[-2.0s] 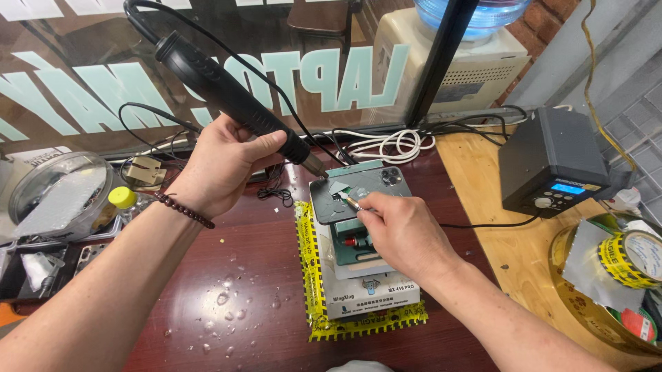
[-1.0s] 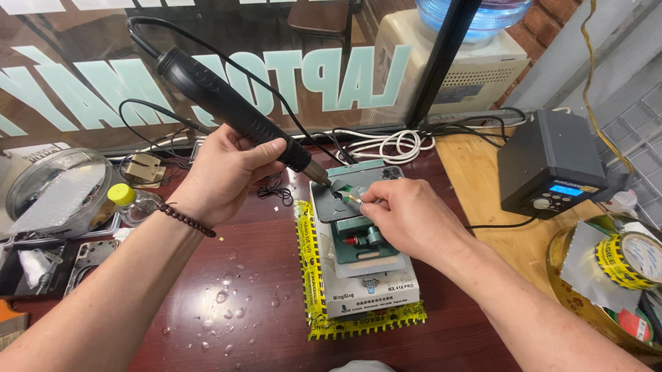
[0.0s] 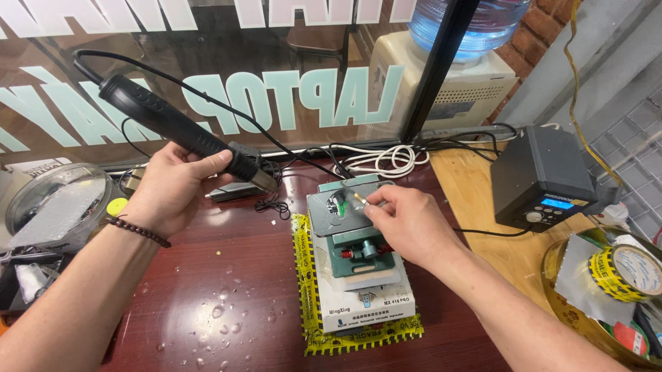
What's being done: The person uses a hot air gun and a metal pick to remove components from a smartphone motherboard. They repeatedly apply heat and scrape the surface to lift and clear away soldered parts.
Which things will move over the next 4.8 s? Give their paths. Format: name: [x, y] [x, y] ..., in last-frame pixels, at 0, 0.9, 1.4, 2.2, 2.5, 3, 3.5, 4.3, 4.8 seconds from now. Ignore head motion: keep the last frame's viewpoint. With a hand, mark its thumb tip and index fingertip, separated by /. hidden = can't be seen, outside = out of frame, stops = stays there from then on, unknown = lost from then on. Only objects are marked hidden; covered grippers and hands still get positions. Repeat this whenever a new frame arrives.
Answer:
black hot air gun: [184, 133] [244, 115] [235, 119] [238, 120] [235, 116] [194, 99] [234, 122] stops
thin metal pick tool: [365, 203] [352, 216] [350, 217] [432, 314] [434, 312] [447, 218] [357, 213] stops
left hand: [224, 155]/[217, 147] [281, 148]/[278, 138] [273, 149]/[270, 139] [275, 148]/[272, 137] [272, 147]/[270, 137] [244, 130]/[234, 118] [275, 155]/[269, 145] stops
right hand: [370, 211]/[371, 207] [358, 223]/[359, 220] [355, 225]/[360, 218] [436, 287]/[419, 287] [440, 289]/[423, 288] [433, 213]/[442, 220] [370, 218]/[368, 212] [362, 218]/[360, 213] [361, 216]/[361, 212]

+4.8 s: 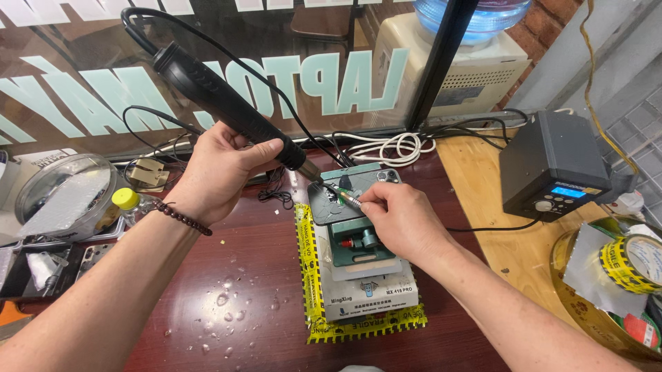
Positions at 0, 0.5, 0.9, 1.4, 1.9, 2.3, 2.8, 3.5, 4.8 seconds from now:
black hot air gun: [235, 112] [228, 114] [239, 111] [239, 113] [187, 129] [225, 117] [230, 117] [210, 168] [234, 174]
thin metal pick tool: [355, 203] [356, 205] [348, 209] [353, 207] [355, 206] [350, 205] [336, 203] [404, 183] [396, 227]
left hand: [274, 145]/[267, 133] [269, 142]/[264, 135] [278, 142]/[271, 131] [278, 141]/[268, 132] [231, 153]/[224, 145] [266, 144]/[262, 139] [270, 145]/[263, 137] [244, 183]/[236, 177] [257, 190]/[251, 185]
right hand: [364, 204]/[364, 201] [367, 213]/[369, 209] [357, 219]/[357, 227] [354, 205]/[355, 212] [367, 213]/[366, 210] [358, 209]/[360, 207] [342, 204]/[344, 204] [389, 192]/[394, 198] [368, 228]/[377, 253]

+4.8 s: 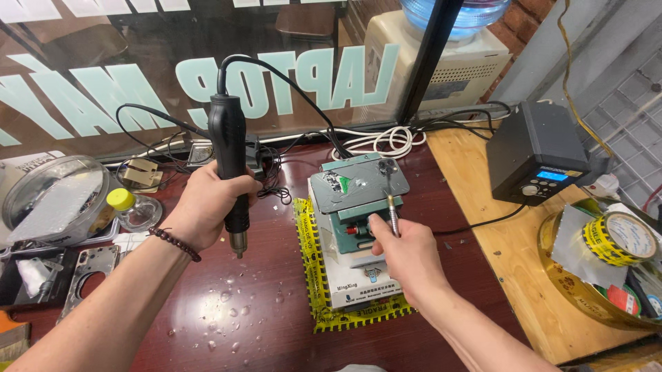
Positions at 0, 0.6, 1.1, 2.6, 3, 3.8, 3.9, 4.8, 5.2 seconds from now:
black hot air gun: [233, 170] [240, 165] [239, 164] [248, 96] [254, 95] [232, 102] [235, 101] [212, 107] [229, 107]
thin metal pick tool: [394, 217] [390, 211] [399, 217] [341, 202] [339, 199] [345, 197] [346, 196] [348, 196] [342, 193]
left hand: [257, 186]/[251, 181] [266, 181]/[261, 173] [259, 188]/[254, 172] [275, 114]/[273, 105] [281, 113]/[279, 107] [260, 115]/[257, 115] [265, 115]/[261, 113] [242, 119]/[238, 120] [258, 120]/[253, 121]
right hand: [368, 219]/[377, 243] [367, 227]/[389, 242] [372, 218]/[376, 241] [348, 209]/[343, 205] [345, 210]/[345, 205] [354, 203]/[351, 193] [354, 202]/[351, 193] [359, 203]/[354, 195] [349, 193]/[344, 197]

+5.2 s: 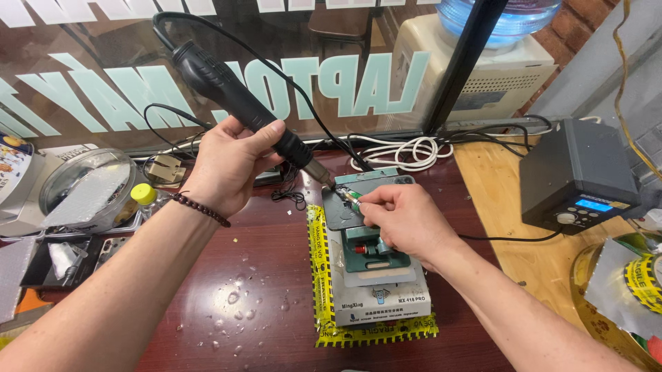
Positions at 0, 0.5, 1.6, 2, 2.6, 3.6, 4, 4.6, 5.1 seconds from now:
black hot air gun: [248, 112] [228, 119] [245, 123] [220, 124] [246, 121] [242, 118] [230, 118] [232, 120] [239, 115]
thin metal pick tool: [357, 204] [361, 204] [358, 201] [373, 201] [366, 188] [361, 188] stops
left hand: [276, 126]/[271, 126] [256, 131]/[253, 130] [270, 134]/[266, 134] [246, 131]/[246, 132] [273, 132]/[270, 130] [274, 132]/[268, 128] [260, 130]/[256, 128] [261, 132]/[257, 133] [273, 129]/[267, 126]
right hand: [364, 205]/[359, 208] [369, 211]/[365, 204] [364, 207]/[361, 211] [383, 206]/[378, 197] [380, 187]/[371, 181] [374, 189]/[366, 184] stops

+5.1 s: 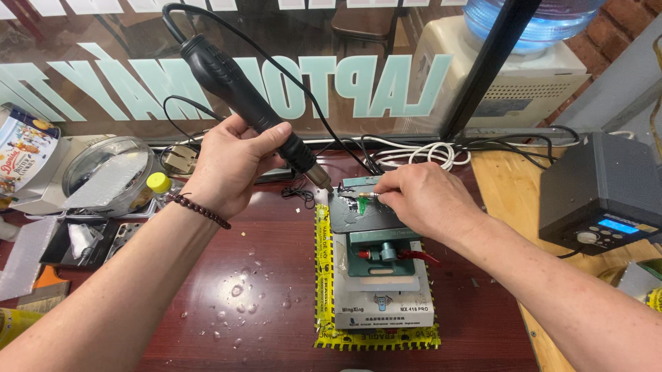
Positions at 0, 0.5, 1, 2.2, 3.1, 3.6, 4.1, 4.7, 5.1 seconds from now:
black hot air gun: [252, 111] [237, 104] [253, 109] [234, 112] [262, 118] [235, 104] [263, 111] [266, 113] [245, 102]
left hand: [286, 126]/[279, 123] [268, 118]/[263, 116] [283, 126]/[278, 121] [265, 128]/[262, 123] [291, 136]/[286, 133] [264, 116]/[258, 117] [292, 134]/[290, 125] [295, 135]/[292, 125] [279, 125]/[274, 114]

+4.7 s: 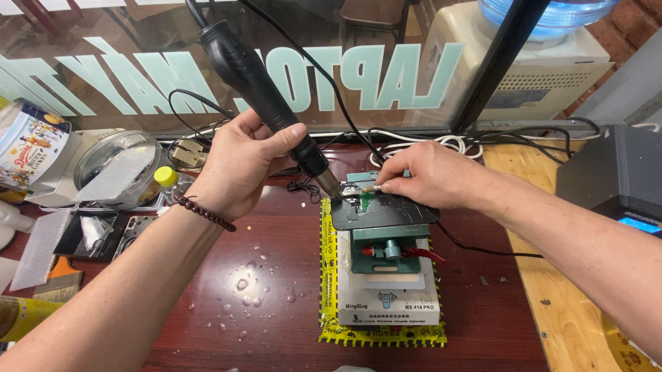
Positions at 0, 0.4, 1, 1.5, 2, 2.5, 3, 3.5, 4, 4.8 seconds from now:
black hot air gun: [269, 106] [247, 95] [267, 100] [262, 98] [262, 101] [247, 98] [241, 105] [258, 102] [255, 97] [241, 106]
left hand: [298, 129]/[295, 119] [282, 119]/[277, 107] [299, 125]/[294, 113] [294, 125]/[291, 113] [295, 126]/[291, 113] [282, 121]/[275, 111] [276, 126]/[270, 119] [289, 122]/[283, 115] [289, 116]/[281, 108] [273, 125]/[267, 120]
right hand: [384, 188]/[378, 183] [384, 190]/[381, 183] [383, 198]/[387, 194] [382, 200]/[383, 194] [376, 197]/[377, 192] [379, 191]/[377, 192] [386, 200]/[388, 195] [379, 197]/[383, 193] [376, 194]/[380, 196] [386, 197]/[389, 192]

